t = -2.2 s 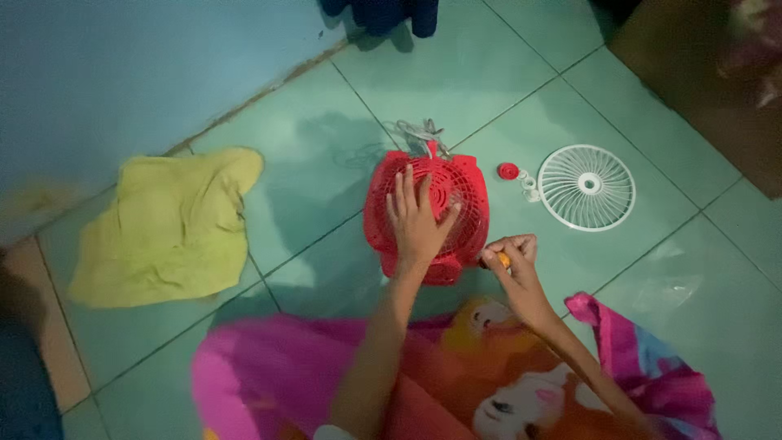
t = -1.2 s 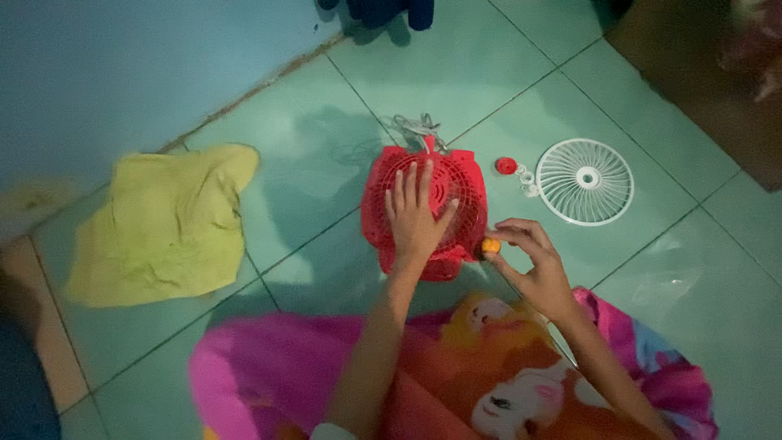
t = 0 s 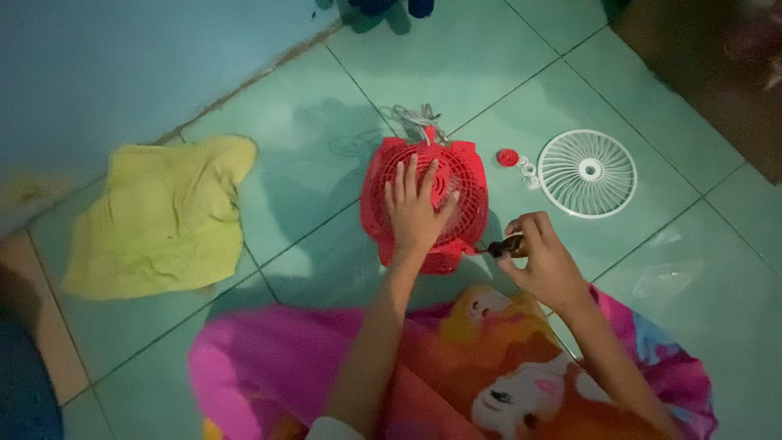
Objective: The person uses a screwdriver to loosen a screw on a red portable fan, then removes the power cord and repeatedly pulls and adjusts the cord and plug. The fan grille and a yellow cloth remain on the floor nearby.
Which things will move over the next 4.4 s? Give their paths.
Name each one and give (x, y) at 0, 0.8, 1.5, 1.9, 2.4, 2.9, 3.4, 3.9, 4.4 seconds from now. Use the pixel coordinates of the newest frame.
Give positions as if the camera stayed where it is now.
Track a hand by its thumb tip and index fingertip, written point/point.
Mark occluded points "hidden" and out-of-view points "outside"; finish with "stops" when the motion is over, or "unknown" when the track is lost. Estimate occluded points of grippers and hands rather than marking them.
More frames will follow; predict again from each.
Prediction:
black screwdriver with orange cap: (503, 248) (505, 245) (494, 239) (500, 247) (503, 247) (496, 243) (493, 243) (506, 247) (492, 231)
right hand: (499, 262)/(510, 229) (495, 248)/(513, 234) (481, 248)/(495, 226) (496, 236)/(508, 218) (495, 245)/(514, 225) (493, 239)/(512, 229) (484, 247)/(508, 233) (504, 239)/(530, 227) (482, 239)/(501, 215)

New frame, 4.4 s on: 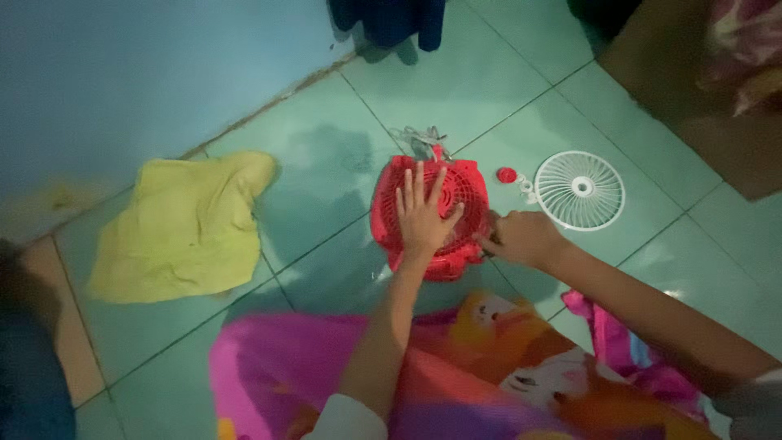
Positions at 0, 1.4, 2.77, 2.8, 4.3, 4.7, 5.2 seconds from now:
black screwdriver with orange cap: (490, 235) (500, 246) stops
left hand: (464, 204)/(443, 166) (466, 186)/(448, 147) (466, 191)/(446, 159) (467, 191)/(445, 159) (462, 188)/(434, 159) (463, 186)/(434, 150) (462, 186)/(439, 157)
right hand: (481, 241)/(498, 220) (498, 254)/(492, 232) (493, 255)/(501, 225) (492, 253)/(504, 224) (495, 247)/(505, 224) (496, 252)/(505, 229) (499, 258)/(498, 225)

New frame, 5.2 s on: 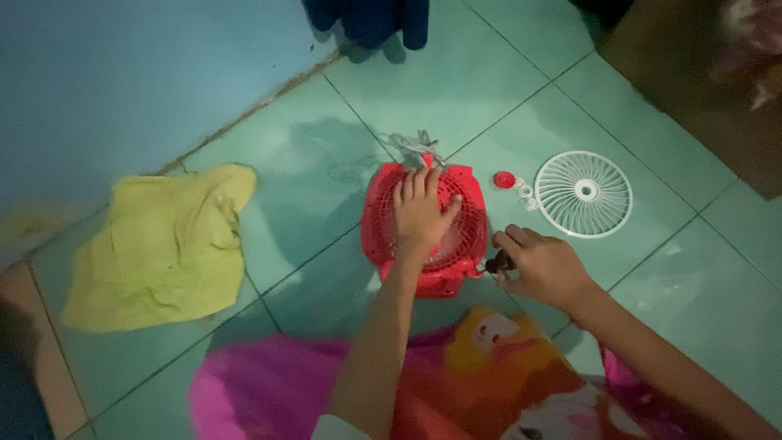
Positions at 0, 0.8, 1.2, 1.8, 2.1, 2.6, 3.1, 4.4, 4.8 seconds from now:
right hand: (499, 278)/(498, 242) (496, 268)/(506, 243) (501, 272)/(510, 243) (495, 263)/(502, 237) (494, 264)/(506, 237) (496, 256)/(510, 236) (496, 256)/(515, 241) (491, 267)/(498, 234) (495, 262)/(506, 237)

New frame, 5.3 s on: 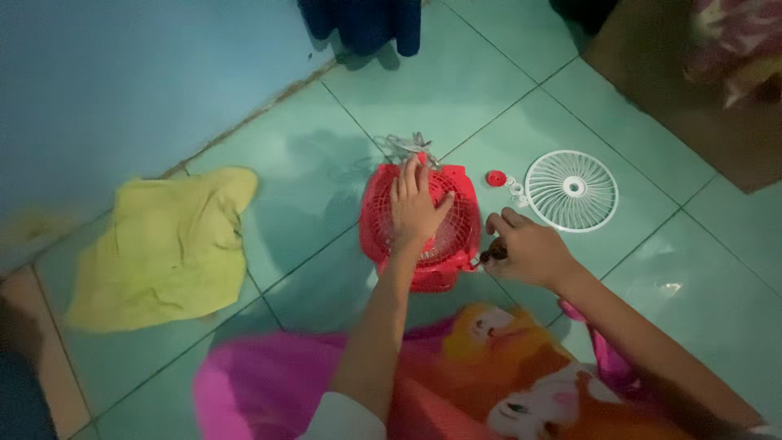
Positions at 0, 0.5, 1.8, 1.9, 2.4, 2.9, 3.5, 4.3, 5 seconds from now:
right hand: (487, 263)/(493, 233) (485, 253)/(497, 226) (480, 246)/(497, 229) (482, 254)/(490, 228) (485, 255)/(493, 232) (490, 265)/(494, 236) (484, 258)/(494, 226) (488, 266)/(487, 232) (491, 263)/(496, 240)

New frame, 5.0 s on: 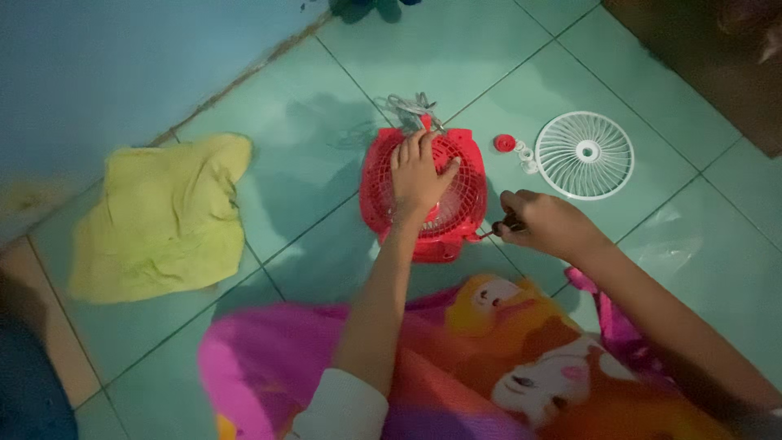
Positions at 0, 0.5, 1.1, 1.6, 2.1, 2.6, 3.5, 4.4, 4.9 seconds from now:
black screwdriver with orange cap: (503, 226) (544, 219) (547, 231) (548, 241) stops
small metal screw: hidden hidden hidden hidden hidden hidden (484, 244) (520, 221) (504, 239)
left hand: (457, 160)/(431, 132) (474, 219)/(472, 200) (462, 260)/(469, 233) (469, 264)/(471, 231) (460, 183)/(445, 147) (460, 187)/(444, 153) (458, 187)/(443, 152) (478, 200)/(468, 169) (500, 245)/(499, 227)
right hand: (500, 232)/(507, 208) (547, 219)/(565, 209) (544, 251)/(557, 236) (481, 260)/(481, 229) (477, 252)/(479, 232) (483, 251)/(491, 250) (492, 248)/(491, 239) (545, 221)/(533, 222) (513, 242)/(499, 245)

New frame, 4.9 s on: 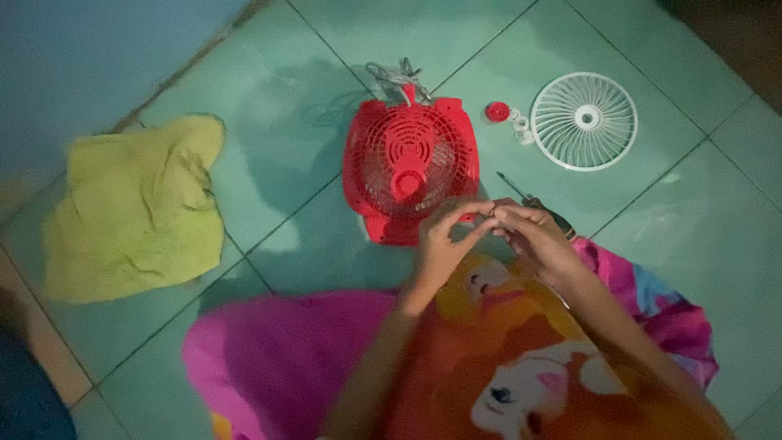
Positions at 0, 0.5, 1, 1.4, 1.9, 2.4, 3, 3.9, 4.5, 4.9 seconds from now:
small metal screw: (494, 213) (475, 212) (482, 219) (488, 217) (499, 219) (497, 224) (548, 176) (583, 113) (575, 112) (511, 127)
left hand: (489, 221)/(487, 202) (463, 217)/(466, 206) (476, 226)/(477, 218) (483, 224)/(480, 211) (484, 223)/(478, 215) (497, 222)/(485, 219) (427, 179)/(409, 160) (416, 145)/(405, 125) (436, 155)/(410, 119) (426, 155)/(415, 128)
right hand: (504, 214)/(489, 217) (500, 220)/(484, 213) (492, 228)/(488, 216) (496, 222)/(488, 215) (503, 218)/(504, 225) (506, 229)/(495, 241) (559, 175)/(551, 175) (588, 119)/(593, 114) (577, 124)/(582, 114) (521, 135)/(520, 130)

